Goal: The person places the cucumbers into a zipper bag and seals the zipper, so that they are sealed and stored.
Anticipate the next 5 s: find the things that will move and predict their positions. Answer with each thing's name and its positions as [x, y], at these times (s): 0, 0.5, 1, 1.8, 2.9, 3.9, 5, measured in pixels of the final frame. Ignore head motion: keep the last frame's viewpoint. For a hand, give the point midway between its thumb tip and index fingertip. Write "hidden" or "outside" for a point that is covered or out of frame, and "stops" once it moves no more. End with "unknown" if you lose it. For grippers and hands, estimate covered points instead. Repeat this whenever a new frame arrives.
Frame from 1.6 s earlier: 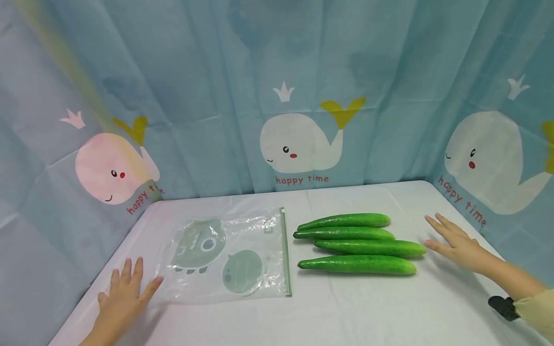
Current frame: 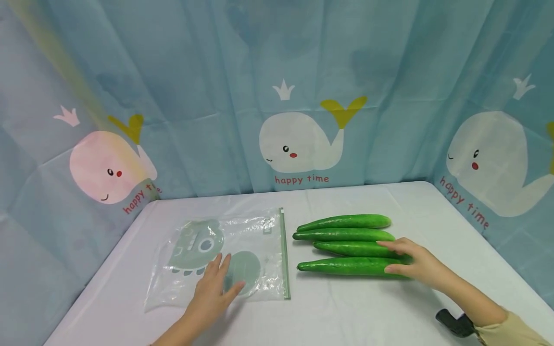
green cucumber: [357, 266] [357, 266] [357, 266] [357, 266] [356, 265] [355, 267] [325, 271]
left hand: [229, 271] [260, 265] [286, 260] [287, 262] [279, 262] stops
right hand: [378, 259] [367, 266] [363, 277] [366, 273] [369, 273] [370, 275] [338, 275]

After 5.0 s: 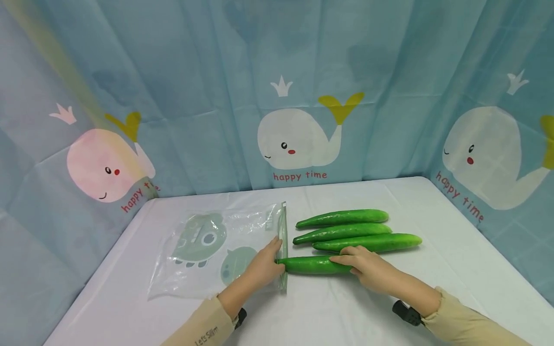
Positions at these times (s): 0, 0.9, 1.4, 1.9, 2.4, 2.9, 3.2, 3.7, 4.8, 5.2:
green cucumber: [325, 265] [318, 263] [305, 264] [296, 267] [289, 267] [283, 269] [279, 269] [271, 271] [259, 272] [255, 274]
right hand: [337, 269] [350, 258] [339, 255] [332, 256] [326, 259] [320, 260] [318, 259] [311, 263] [299, 263] [295, 264]

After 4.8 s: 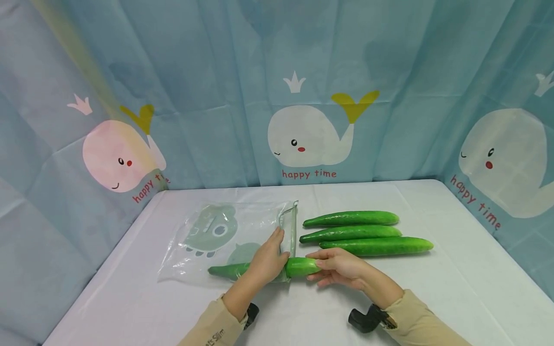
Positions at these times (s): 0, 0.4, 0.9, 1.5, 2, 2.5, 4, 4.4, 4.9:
green cucumber: [265, 269] [260, 271] [257, 272] [250, 272] [242, 272] [235, 271] [229, 269] stops
right hand: [305, 262] [301, 263] [298, 264] [293, 265] [285, 269] [279, 270] [320, 255] [350, 238] [375, 233]

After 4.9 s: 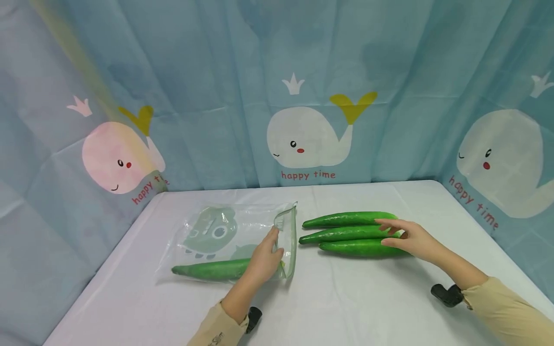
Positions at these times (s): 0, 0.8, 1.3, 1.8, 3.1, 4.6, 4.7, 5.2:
green cucumber: [376, 248] [375, 248] [375, 248] [373, 251] [342, 248] [311, 246] [309, 246] [300, 242]
right hand: [374, 233] [388, 247] [389, 249] [390, 252] [358, 249] [325, 239] [325, 237] [330, 232]

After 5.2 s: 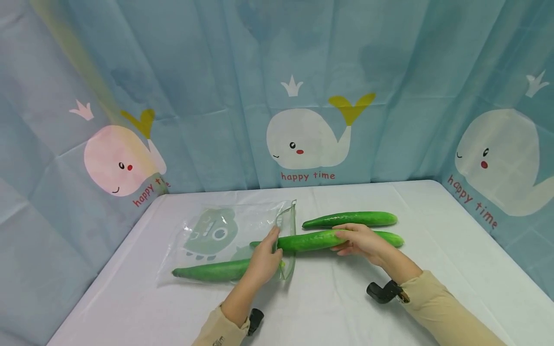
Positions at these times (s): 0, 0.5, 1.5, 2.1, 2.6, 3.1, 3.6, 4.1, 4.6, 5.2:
green cucumber: [299, 242] [293, 241] [277, 246] [268, 247] [263, 248] [258, 249] [252, 251] [243, 252] stops
right hand: [330, 232] [327, 233] [311, 237] [299, 240] [295, 242] [289, 244] [284, 246] [280, 249] [281, 251] [320, 235]

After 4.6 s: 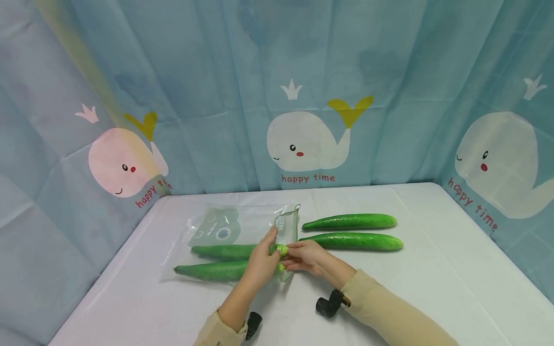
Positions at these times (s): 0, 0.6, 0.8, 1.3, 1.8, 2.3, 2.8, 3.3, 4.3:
green cucumber: [351, 241] [351, 241] [351, 241] [351, 241] [351, 241] [349, 240] [349, 241] [351, 242] [333, 231]
right hand: [281, 252] [320, 236] [334, 231] [359, 225] [367, 238] [365, 244] [365, 244] [368, 243] [352, 237]

